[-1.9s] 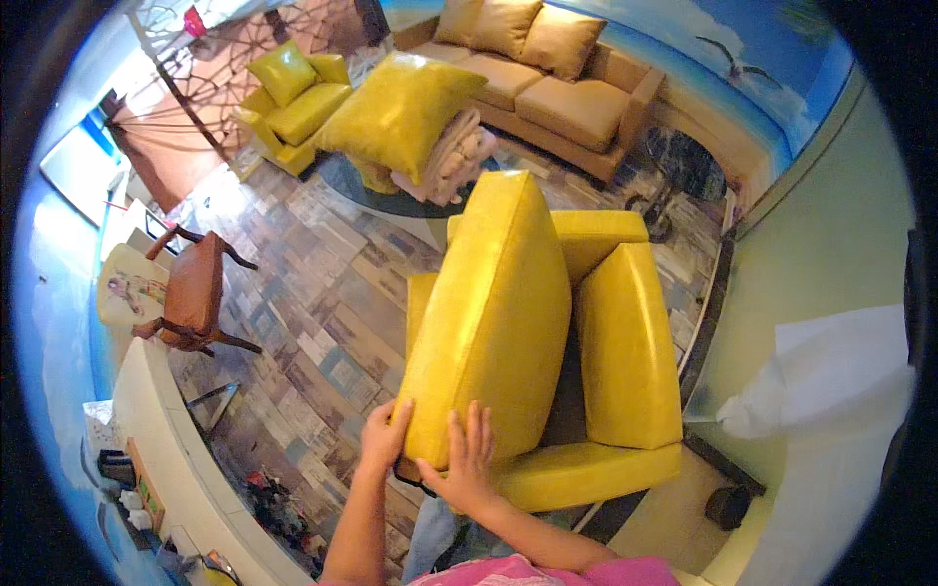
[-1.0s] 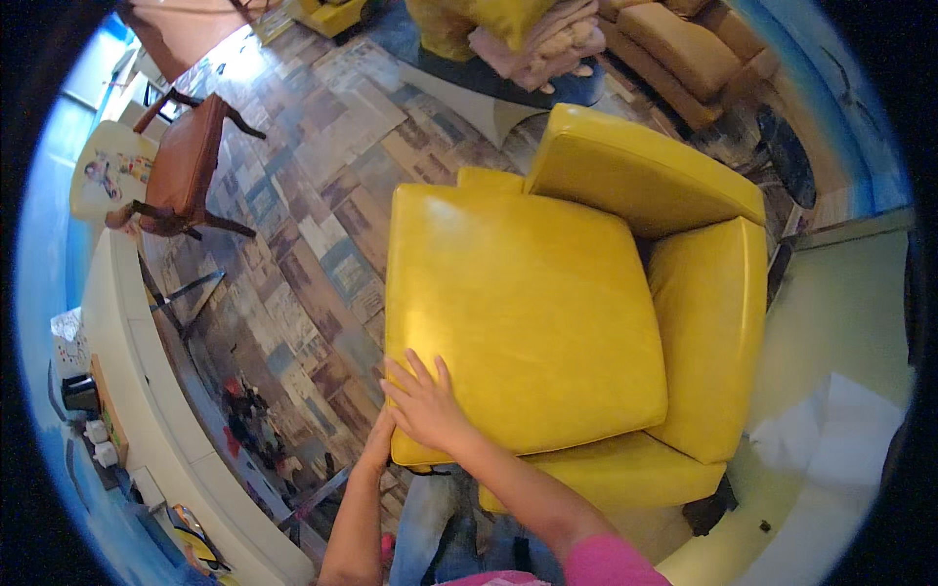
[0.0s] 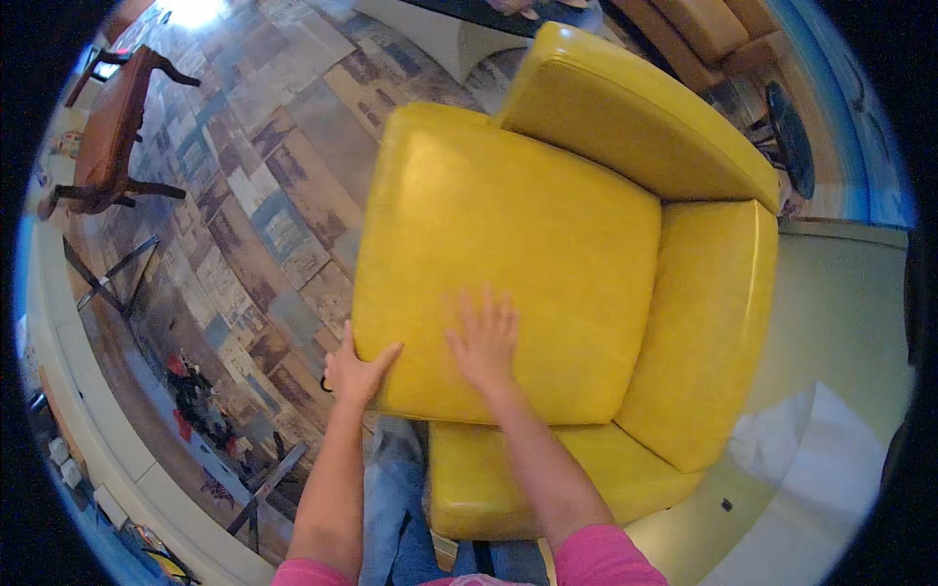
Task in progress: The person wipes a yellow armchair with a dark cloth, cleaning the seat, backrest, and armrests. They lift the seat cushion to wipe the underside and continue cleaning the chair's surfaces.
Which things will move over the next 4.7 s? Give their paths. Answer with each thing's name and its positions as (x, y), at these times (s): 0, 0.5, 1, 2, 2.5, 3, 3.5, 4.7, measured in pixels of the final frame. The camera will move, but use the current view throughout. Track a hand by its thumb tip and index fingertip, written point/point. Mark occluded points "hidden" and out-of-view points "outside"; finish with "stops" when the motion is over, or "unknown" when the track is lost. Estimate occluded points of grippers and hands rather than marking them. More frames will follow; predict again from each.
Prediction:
yellow armchair seat cushion: (506, 271) (511, 277) (506, 269) (537, 267) stops
yellow leather throw pillow: outside outside outside outside outside outside outside (770, 184)
dark gray and yellow cloth: (327, 382) (332, 390) (422, 394) (221, 437) (226, 311) outside outside (571, 408)
left hand: (398, 350)/(345, 324) (389, 340)/(339, 325) (487, 384)/(471, 346) (177, 403)/(200, 400) (190, 287)/(203, 283) outside outside (702, 44)/(700, 45)
right hand: (446, 332)/(462, 293) (511, 353)/(538, 311) (506, 387)/(534, 337) (236, 463)/(223, 419) (256, 283)/(255, 284) outside outside (635, 410)/(628, 427)

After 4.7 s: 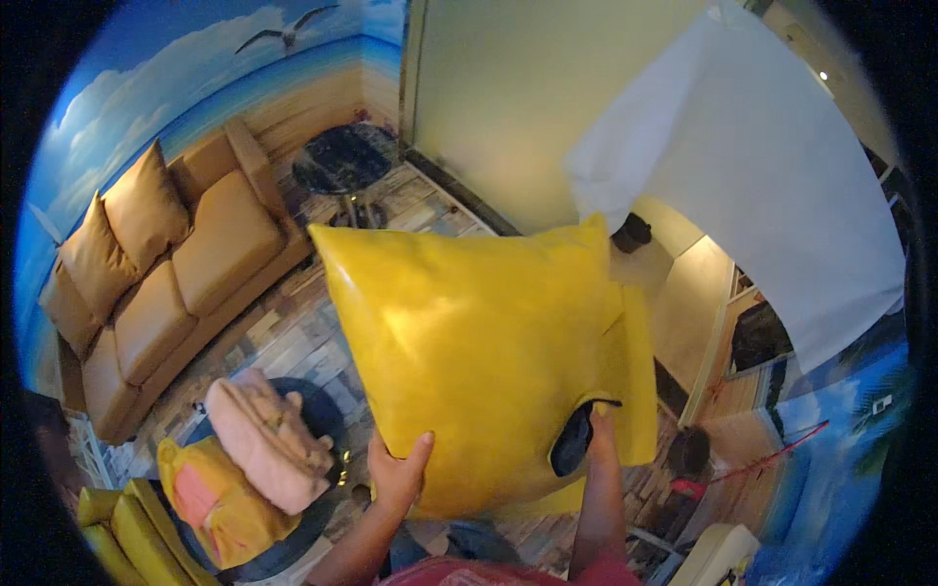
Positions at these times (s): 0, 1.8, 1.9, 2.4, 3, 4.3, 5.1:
yellow leather throw pillow: (469, 359) (518, 346) stops
dark gray and yellow cloth: (577, 435) (375, 568) (367, 575) outside outside outside hidden
left hand: (426, 436)/(406, 418) (363, 573)/(361, 567) (352, 583)/(355, 577) outside outside outside unknown
right hand: (579, 406)/(587, 393) (372, 559)/(365, 549) (361, 568)/(356, 559) outside outside outside unknown

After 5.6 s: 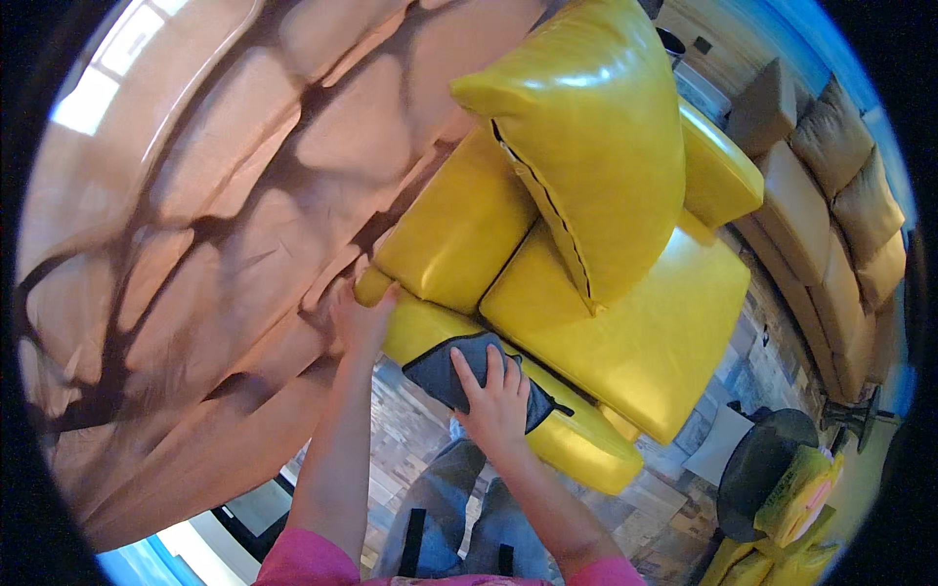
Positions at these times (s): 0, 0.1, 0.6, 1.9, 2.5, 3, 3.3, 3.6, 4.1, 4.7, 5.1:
dark gray and yellow cloth: (476, 378) (490, 391) (576, 467) (537, 389) (530, 413) (535, 413) (530, 477) (584, 474) (569, 469) (568, 465) (585, 466)
yellow leather armchair: (564, 300) (568, 303) (598, 357) (616, 397) stops
left hand: (396, 289)/(358, 281) (403, 302)/(362, 291) (491, 440)/(443, 416) (528, 411)/(525, 366) (513, 412)/(510, 374) (506, 416)/(501, 376) (509, 504)/(517, 464) (573, 494)/(581, 456) (558, 489)/(566, 456) (571, 501)/(573, 450) (584, 506)/(579, 456)
right hand: (463, 411)/(456, 354) (473, 423)/(467, 366) (567, 495)/(561, 456) (510, 386)/(526, 351) (512, 410)/(530, 379) (508, 410)/(529, 380) (510, 484)/(532, 461) (572, 472)/(589, 462) (555, 469)/(568, 458) (564, 456)/(565, 460) (573, 462)/(578, 465)

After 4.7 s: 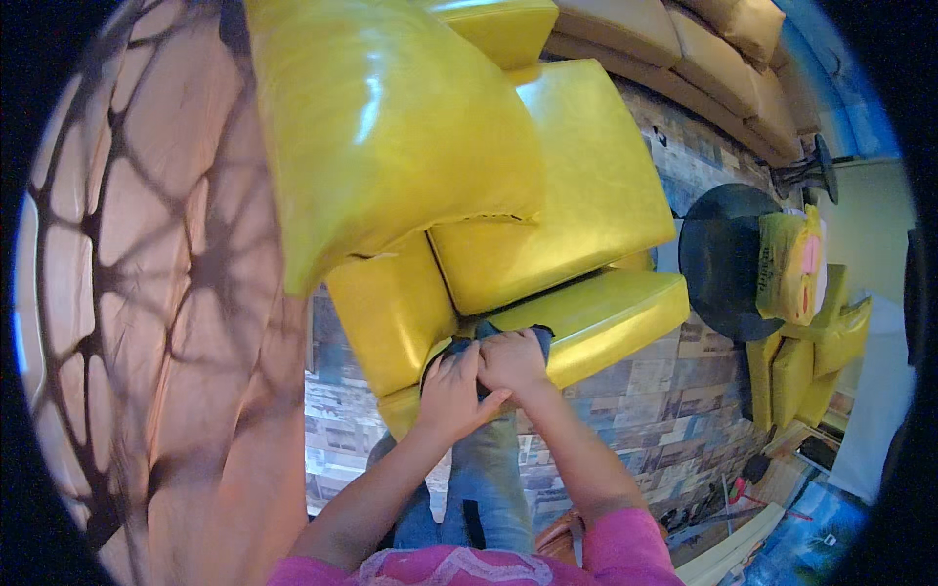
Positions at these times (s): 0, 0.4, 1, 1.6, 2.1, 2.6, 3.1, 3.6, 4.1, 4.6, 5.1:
dark gray and yellow cloth: (487, 359) (507, 351) (565, 332) (600, 321) (619, 317) (578, 326) (492, 350) (429, 364) (369, 260) (400, 315) (412, 347)
left hand: (509, 393)/(476, 342) (530, 392)/(490, 344) (577, 374)/(548, 334) (612, 365)/(576, 323) (642, 345)/(592, 311) (611, 338)/(558, 324) (523, 360)/(473, 361) (433, 398)/(407, 372) (371, 284)/(341, 258) (397, 345)/(364, 322) (409, 369)/(381, 342)
right hand: (478, 353)/(489, 356) (491, 353)/(507, 353) (558, 328)/(572, 327) (596, 323)/(605, 309) (614, 316)/(620, 303) (579, 332)/(580, 314) (491, 365)/(489, 350) (443, 390)/(434, 365) (375, 282)/(363, 250) (395, 341)/(386, 310) (412, 369)/(407, 337)

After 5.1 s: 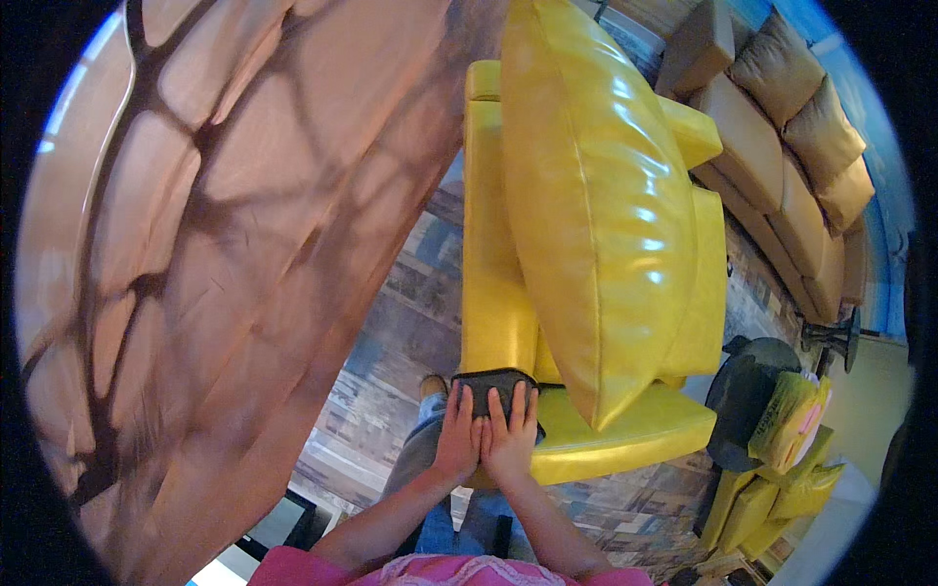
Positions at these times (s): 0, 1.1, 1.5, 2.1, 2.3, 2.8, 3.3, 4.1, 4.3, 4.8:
dark gray and yellow cloth: (494, 398) (497, 379) (498, 380) (573, 371) (572, 353) (561, 316) (582, 342) (640, 417) (704, 338) (535, 414)
yellow leather throw pillow: (598, 212) (598, 212) (598, 212) (598, 212) (598, 212) (598, 212) (671, 204) (678, 291) (634, 325) (569, 300)
left hand: (482, 415)/(464, 381) (478, 402)/(465, 369) (477, 405)/(459, 375) (560, 398)/(538, 372) (559, 380)/(538, 352) (560, 336)/(535, 299) (643, 343)/(629, 333) (548, 474)/(538, 464) (510, 501)/(504, 493) (401, 431)/(421, 427)
right hand: (487, 417)/(495, 390) (490, 400)/(498, 371) (485, 400)/(491, 372) (571, 392)/(573, 365) (567, 376)/(566, 346) (559, 343)/(569, 306) (580, 374)/(584, 360) (599, 484)/(611, 452) (655, 405)/(676, 361) (503, 480)/(511, 441)

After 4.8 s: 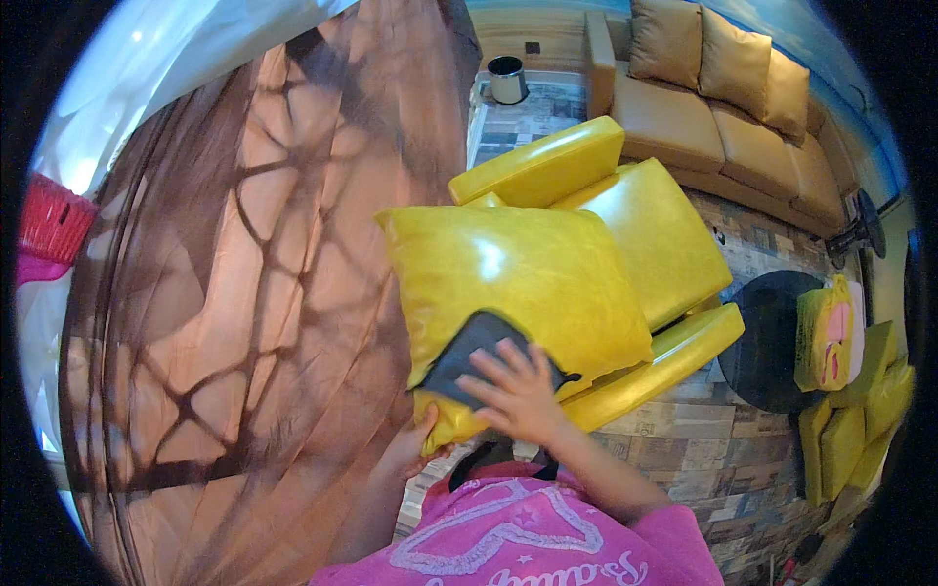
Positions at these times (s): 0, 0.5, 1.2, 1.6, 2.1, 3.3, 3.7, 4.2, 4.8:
dark gray and yellow cloth: (484, 362) (456, 363) (520, 273) (545, 327) (529, 355) (445, 307) (463, 261) (555, 252) (586, 266)
yellow leather throw pillow: (513, 308) (504, 295) (497, 300) (512, 307) (524, 304) (482, 306) (469, 307) (475, 293) (508, 296)
left hand: (433, 407)/(449, 409) (484, 414)/(453, 372) (496, 369)/(439, 326) (489, 352)/(431, 329) (485, 352)/(443, 308) (521, 375)/(486, 334) (503, 358)/(470, 320) (510, 326)/(478, 292) (523, 316)/(506, 278)
right hand: (483, 409)/(472, 377) (458, 402)/(439, 382) (500, 301)/(495, 273) (522, 353)/(528, 324) (509, 392)/(516, 362) (431, 343)/(431, 337) (448, 284)/(442, 263) (538, 266)/(542, 241) (567, 279)/(571, 252)

